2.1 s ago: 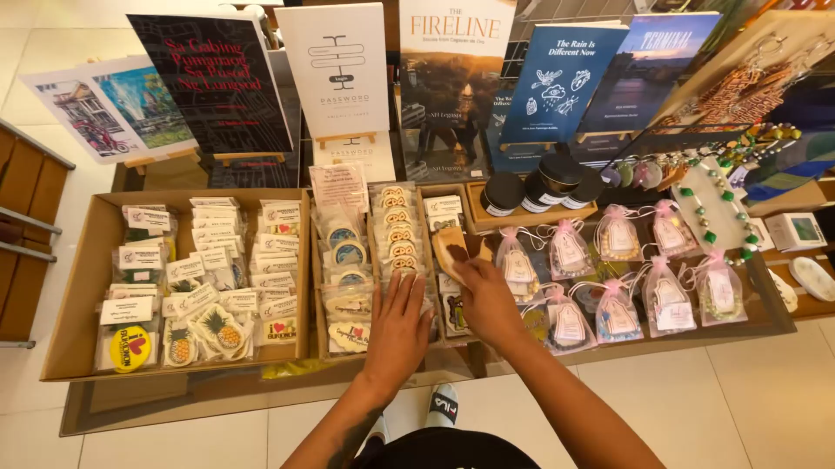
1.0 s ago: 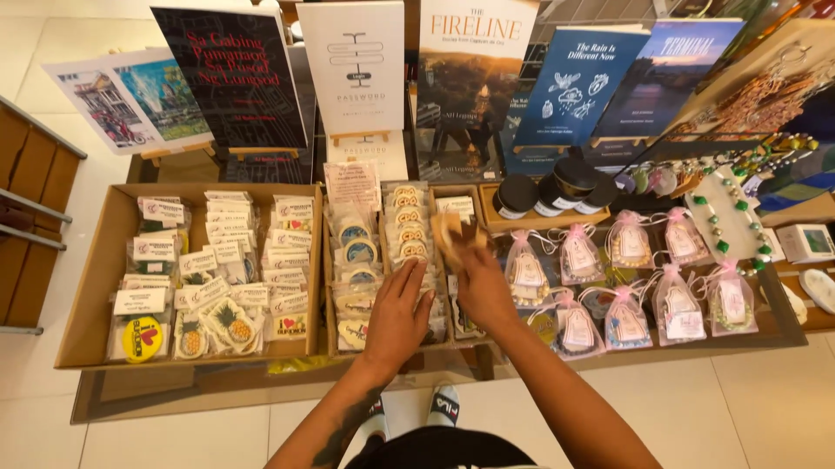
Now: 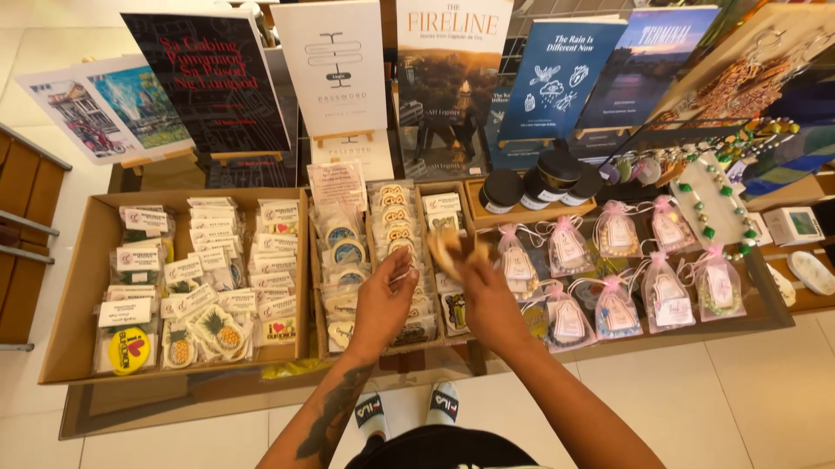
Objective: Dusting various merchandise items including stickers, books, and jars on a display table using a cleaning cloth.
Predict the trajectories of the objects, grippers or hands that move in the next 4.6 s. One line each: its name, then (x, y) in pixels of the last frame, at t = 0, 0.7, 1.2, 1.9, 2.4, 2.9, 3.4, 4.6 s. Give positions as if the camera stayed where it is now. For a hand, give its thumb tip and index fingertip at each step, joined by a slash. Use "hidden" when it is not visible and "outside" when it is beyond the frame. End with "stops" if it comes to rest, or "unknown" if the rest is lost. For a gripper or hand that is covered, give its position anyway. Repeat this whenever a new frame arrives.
tan cloth with brown spots: (455, 253) (461, 251) (466, 264) (462, 264) (462, 263) (463, 267) (465, 269) (394, 220)
woven tray of packaged stickers: (393, 267) (393, 267) (393, 267) (391, 269) (391, 271) (392, 274) (392, 274) (304, 239)
left hand: (414, 272)/(405, 249) (371, 317)/(363, 292) (347, 347)/(340, 353) (327, 351)/(321, 354) (327, 348)/(331, 363) (327, 357)/(320, 347) (328, 361)/(331, 354) (227, 354)/(220, 333)
right hand: (471, 290)/(460, 267) (471, 285)/(465, 267) (468, 297)/(471, 277) (470, 301)/(480, 254) (472, 301)/(483, 254) (478, 306)/(484, 257) (480, 308)/(486, 257) (424, 264)/(416, 207)

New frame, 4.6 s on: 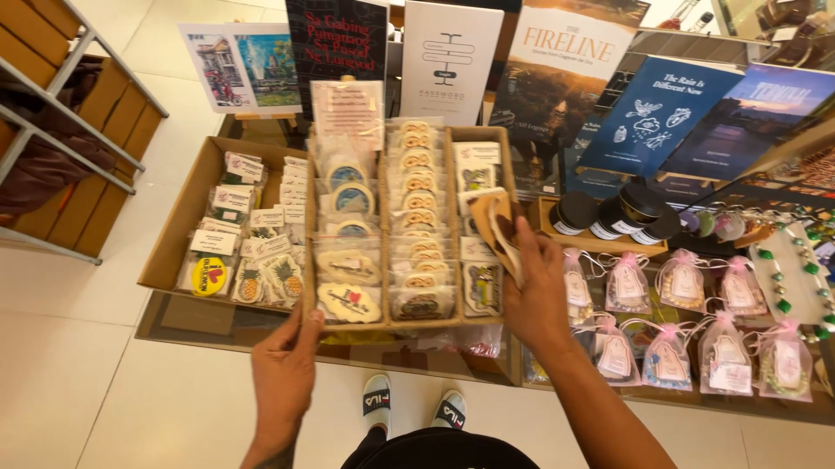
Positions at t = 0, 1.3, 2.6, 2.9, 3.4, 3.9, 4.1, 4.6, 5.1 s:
tan cloth with brown spots: (494, 227) (350, 178) (480, 286) (483, 271) (504, 279) (510, 273) (513, 267) (466, 218) (446, 191)
woven tray of packaged stickers: (412, 225) (279, 217) stops
left hand: (317, 314)/(309, 293) (219, 314)/(217, 303) (429, 323)/(427, 299) (453, 303)/(448, 276) (521, 245)/(511, 222) (499, 225)/(496, 202) (473, 218)/(467, 196) (433, 203)/(419, 189) (422, 197)/(400, 183)
right hand: (512, 276)/(522, 219) (372, 214)/(365, 178) (458, 332)/(456, 288) (457, 308)/(458, 269) (477, 313)/(473, 291) (481, 306)/(481, 278) (485, 299)/(480, 264) (472, 231)/(475, 216) (446, 195)/(473, 174)

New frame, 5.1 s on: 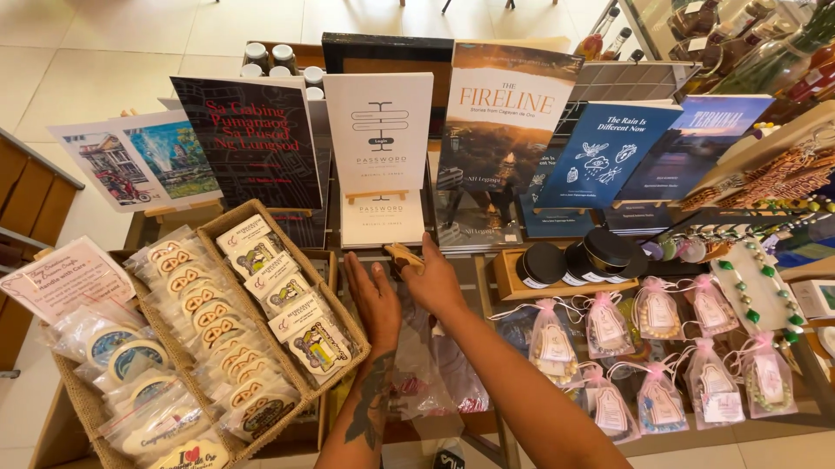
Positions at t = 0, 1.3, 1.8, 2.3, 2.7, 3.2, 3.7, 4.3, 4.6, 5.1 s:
tan cloth with brown spots: (403, 257) (461, 272) (457, 268) (462, 274) (456, 272) (472, 278) (496, 247) (489, 245) (493, 237) (498, 237)
left hand: (378, 266)/(351, 253) (442, 257)/(433, 234) (440, 260)/(446, 234) (446, 273)/(455, 237) (435, 269)/(433, 233) (432, 287)/(431, 251) (441, 281)/(453, 243) (452, 277)/(459, 252) stops
right hand: (403, 263)/(429, 232) (462, 283)/(482, 252) (457, 281)/(476, 243) (460, 283)/(479, 253) (459, 288)/(463, 266) (459, 295)/(480, 270) (495, 256)/(510, 235) (489, 234)/(510, 228) (489, 226)/(499, 229) (492, 224)/(498, 227)

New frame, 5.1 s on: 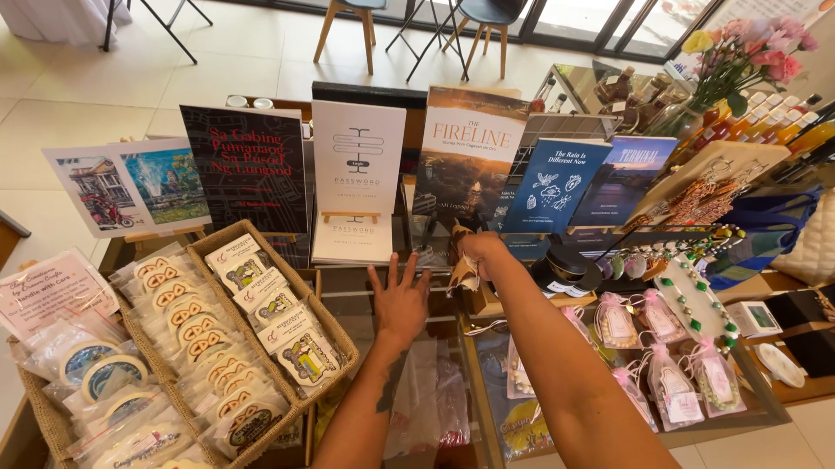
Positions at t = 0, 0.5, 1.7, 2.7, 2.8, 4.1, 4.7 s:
tan cloth with brown spots: (465, 261) (459, 257) (453, 262) (451, 263) (452, 262) (449, 270) (437, 284)
left hand: (425, 290)/(426, 271) (425, 291)/(425, 272) (423, 292)/(420, 272) (419, 287)/(423, 264) (420, 288)/(424, 263) (412, 287)/(408, 261) (385, 302)/(374, 282)
right hand: (458, 248)/(464, 252) (456, 246)/(458, 251) (455, 246)/(457, 254) (453, 249)/(452, 256) (454, 249)/(452, 255) (450, 256)/(457, 266) (444, 273)/(449, 250)

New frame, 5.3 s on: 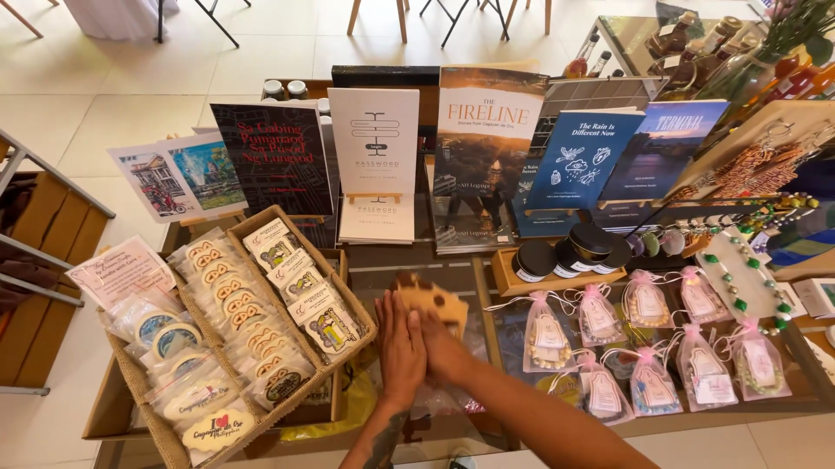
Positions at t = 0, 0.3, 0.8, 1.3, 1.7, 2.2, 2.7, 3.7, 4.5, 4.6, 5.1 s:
tan cloth with brown spots: (432, 305) (451, 339) (439, 368) (424, 288) (395, 257) (398, 255) (402, 254) (434, 349) (363, 296) stops
woven tray of packaged stickers: (235, 326) (235, 326) (235, 326) (235, 326) (235, 326) (235, 326) (235, 326) (235, 326) (250, 317) stops
left hand: (414, 315)/(394, 291) (414, 307)/(396, 287) (387, 278)/(370, 258) (396, 287)/(380, 268) (379, 269)/(355, 253) (371, 249)/(346, 244) (367, 247)/(340, 243) (416, 364)/(412, 335) (128, 394)/(90, 388) (135, 383)/(114, 381) (130, 382)/(150, 366)
right hand: (413, 356)/(405, 308) (432, 399)/(409, 361) (412, 295)/(417, 292) (437, 304)/(427, 282) (413, 270)/(395, 238) (419, 270)/(397, 239) (420, 267)/(401, 240) (457, 397)/(435, 356) (357, 296)/(360, 299) (342, 300)/(348, 309) (351, 317)/(362, 328)

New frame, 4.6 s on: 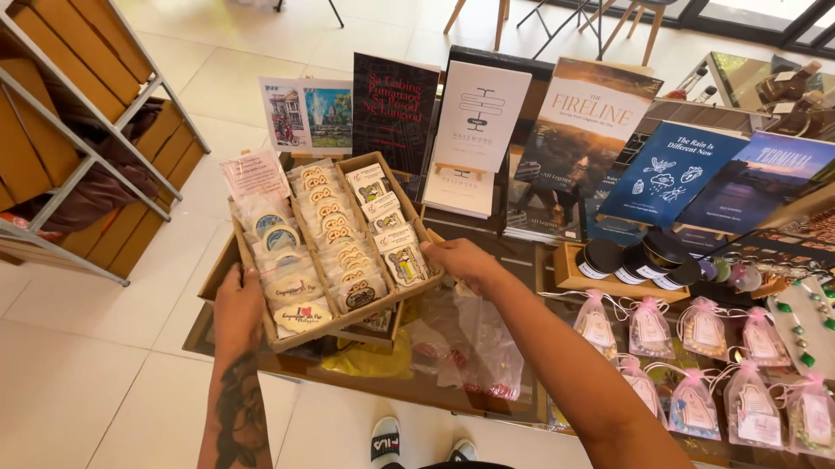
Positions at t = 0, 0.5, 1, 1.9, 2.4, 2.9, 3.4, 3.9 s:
tan cloth with brown spots: (434, 244) (439, 245) (535, 296) (599, 369) (596, 367) (586, 363) (597, 356) (571, 364)
woven tray of packaged stickers: (334, 244) (336, 244) (426, 264) (505, 317) (506, 317) (501, 317) stops
left hand: (250, 263)/(233, 259) (250, 260)/(263, 254) (334, 258)/(340, 253) (430, 294)/(422, 287) (430, 300)/(425, 291) (430, 309)/(428, 304) (457, 319)/(450, 290) (474, 400)/(479, 385)
right hand: (425, 243)/(424, 255) (432, 257)/(435, 273) (526, 313)/(526, 327) (592, 384)/(584, 391) (586, 381)/(582, 386) (575, 380)/(572, 388) (582, 395)/(590, 370) (562, 411)/(565, 403)

